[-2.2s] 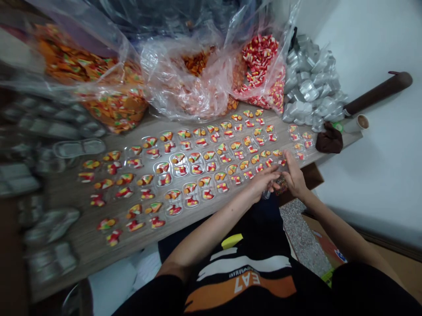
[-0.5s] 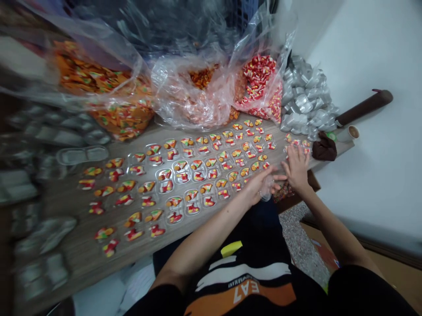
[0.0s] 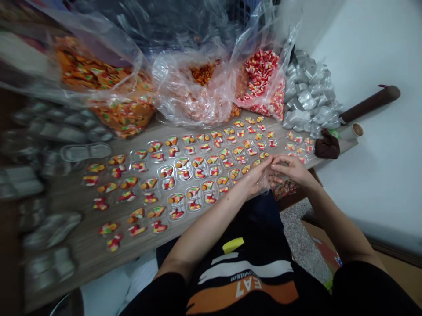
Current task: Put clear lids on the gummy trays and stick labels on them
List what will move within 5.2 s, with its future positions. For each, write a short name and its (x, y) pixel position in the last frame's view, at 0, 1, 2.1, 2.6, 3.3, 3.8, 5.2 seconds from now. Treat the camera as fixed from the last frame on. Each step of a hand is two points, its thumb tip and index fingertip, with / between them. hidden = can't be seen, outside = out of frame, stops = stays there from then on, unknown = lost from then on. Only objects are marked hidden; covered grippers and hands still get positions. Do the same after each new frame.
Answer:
clear plastic lid: (264, 183) (254, 187) (252, 191) (251, 191) (252, 192) (244, 187) (248, 156)
clear plastic lid: (271, 172) (275, 138) (275, 139) (276, 141) hidden hidden hidden
left hand: (273, 155)/(284, 164) (261, 167)/(265, 167) (259, 170)/(264, 169) (259, 171)/(263, 170) (258, 171)/(263, 170) (250, 169)/(255, 167) (246, 146)/(253, 143)
right hand: (272, 166)/(273, 169) (275, 130)/(277, 129) (279, 135)/(275, 127) (273, 141)/(273, 133) (266, 149)/(270, 135) (271, 155)/(272, 138) (263, 153)/(262, 143)

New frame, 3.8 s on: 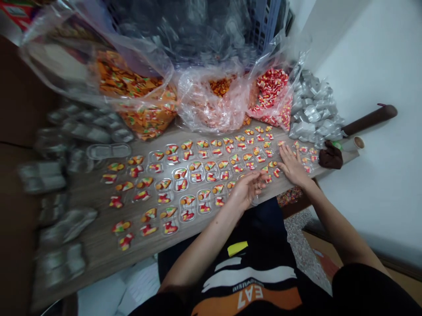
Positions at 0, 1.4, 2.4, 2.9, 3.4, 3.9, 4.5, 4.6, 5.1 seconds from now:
clear plastic lid: (254, 190) (258, 161) (271, 133) (271, 133) (271, 133) (271, 134) hidden hidden hidden
left hand: (260, 174)/(265, 172) (257, 153)/(263, 150) (265, 136)/(269, 120) (268, 137)/(272, 127) (270, 137)/(271, 130) (270, 136)/(272, 129) (268, 135)/(270, 123) (267, 135)/(270, 122) (264, 132)/(266, 125)
right hand: (278, 162)/(279, 146) (273, 160)/(272, 150) (272, 130)/(271, 127) (278, 130)/(276, 126) (279, 130)/(276, 123) (277, 130)/(273, 126) (268, 132)/(267, 128) (267, 132)/(265, 129) (270, 136)/(269, 131)

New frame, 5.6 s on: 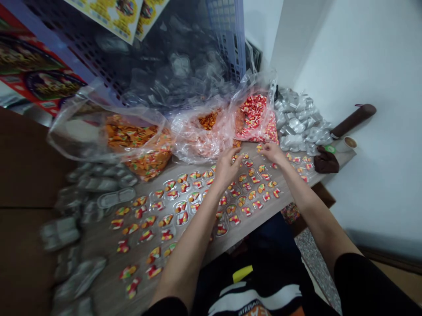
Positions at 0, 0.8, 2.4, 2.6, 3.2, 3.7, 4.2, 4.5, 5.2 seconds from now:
stack of clear plastic lids: hidden hidden (170, 69) (181, 89) (226, 175) (230, 176) (175, 137) (174, 149) (146, 163)
clear tray of gummies: (261, 150) (271, 162) stops
left hand: (242, 155)/(243, 149) (220, 188)/(222, 182) (174, 82)/(176, 82) unknown
right hand: (261, 152)/(263, 152) (296, 164)/(298, 157) unknown

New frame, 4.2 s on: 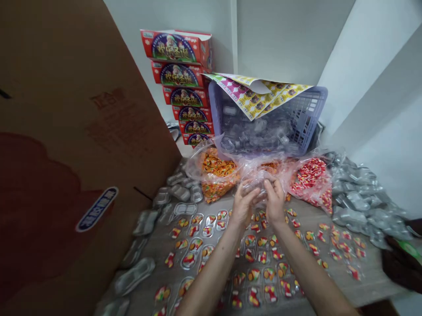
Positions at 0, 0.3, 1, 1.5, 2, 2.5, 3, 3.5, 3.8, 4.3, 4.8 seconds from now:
stack of clear plastic lids: (257, 184) (251, 192) (232, 197) (227, 202) (225, 209) (234, 212) (275, 249) (301, 244) (300, 250) (282, 257) (276, 259)
clear plastic lid: hidden hidden hidden hidden hidden hidden hidden (314, 239) (339, 234) (330, 249) (318, 249)
left hand: (262, 190)/(253, 182) (254, 197)/(246, 188) (231, 201)/(227, 194) (223, 207)/(220, 198) (223, 212)/(219, 203) (233, 217)/(228, 207) (279, 256)/(270, 236) (309, 252)/(299, 227) (308, 251)/(299, 228) (283, 257)/(279, 239) (275, 263)/(273, 242)
right hand: (266, 182)/(265, 180) (258, 190)/(257, 191) (275, 147)/(273, 144) (273, 148)/(273, 142) (278, 144)/(277, 145) (270, 149)/(268, 147) (286, 236)/(283, 225) (307, 226)/(305, 227) (334, 212)/(322, 211) (333, 245)/(334, 247) (322, 256)/(314, 240)

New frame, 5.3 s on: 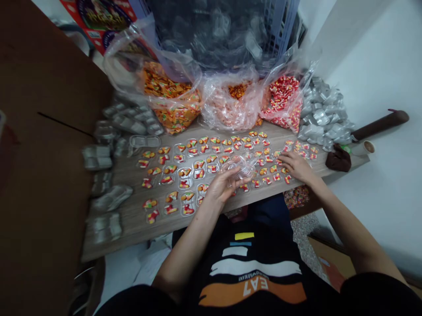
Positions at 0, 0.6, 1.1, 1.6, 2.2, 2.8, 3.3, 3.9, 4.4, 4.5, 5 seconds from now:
stack of clear plastic lids: (241, 168) (241, 166) (238, 164) (233, 165) (230, 164) (227, 165) (230, 164) (266, 147) (261, 147) (260, 146) (253, 146)
left hand: (240, 169)/(238, 155) (240, 168)/(237, 154) (237, 165)/(236, 153) (233, 165)/(231, 153) (228, 164)/(227, 154) (225, 165)/(224, 154) (228, 166)/(227, 154) (267, 146)/(266, 139) (262, 145)/(260, 139) (260, 145)/(259, 139) (252, 145)/(251, 136)
right hand: (282, 163)/(276, 158) (280, 165)/(274, 158) (281, 160)/(277, 154) (281, 160)/(273, 152) (277, 155)/(275, 149) (280, 153)/(278, 146) (278, 155)/(276, 149) (279, 155)/(277, 149) (279, 156)/(276, 149) (278, 156)/(276, 149) (276, 173)/(275, 156)

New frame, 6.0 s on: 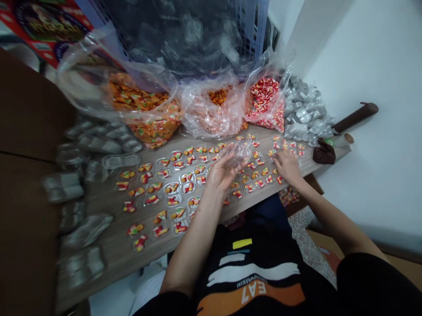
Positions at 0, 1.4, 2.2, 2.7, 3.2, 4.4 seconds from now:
stack of clear plastic lids: (237, 156) (259, 172) (259, 175) (261, 176) (260, 178) (240, 171)
clear plastic lid: hidden hidden hidden (273, 170) (272, 170) (286, 168)
left hand: (235, 153)/(233, 144) (263, 168)/(261, 159) (263, 172)/(258, 160) (265, 175)/(263, 158) (266, 177)/(264, 164) (245, 171)/(245, 157)
right hand: (271, 158)/(271, 156) (272, 157)/(272, 155) (276, 178)/(276, 167) (279, 163)/(279, 162) (275, 166)/(273, 164) (292, 162)/(281, 163)

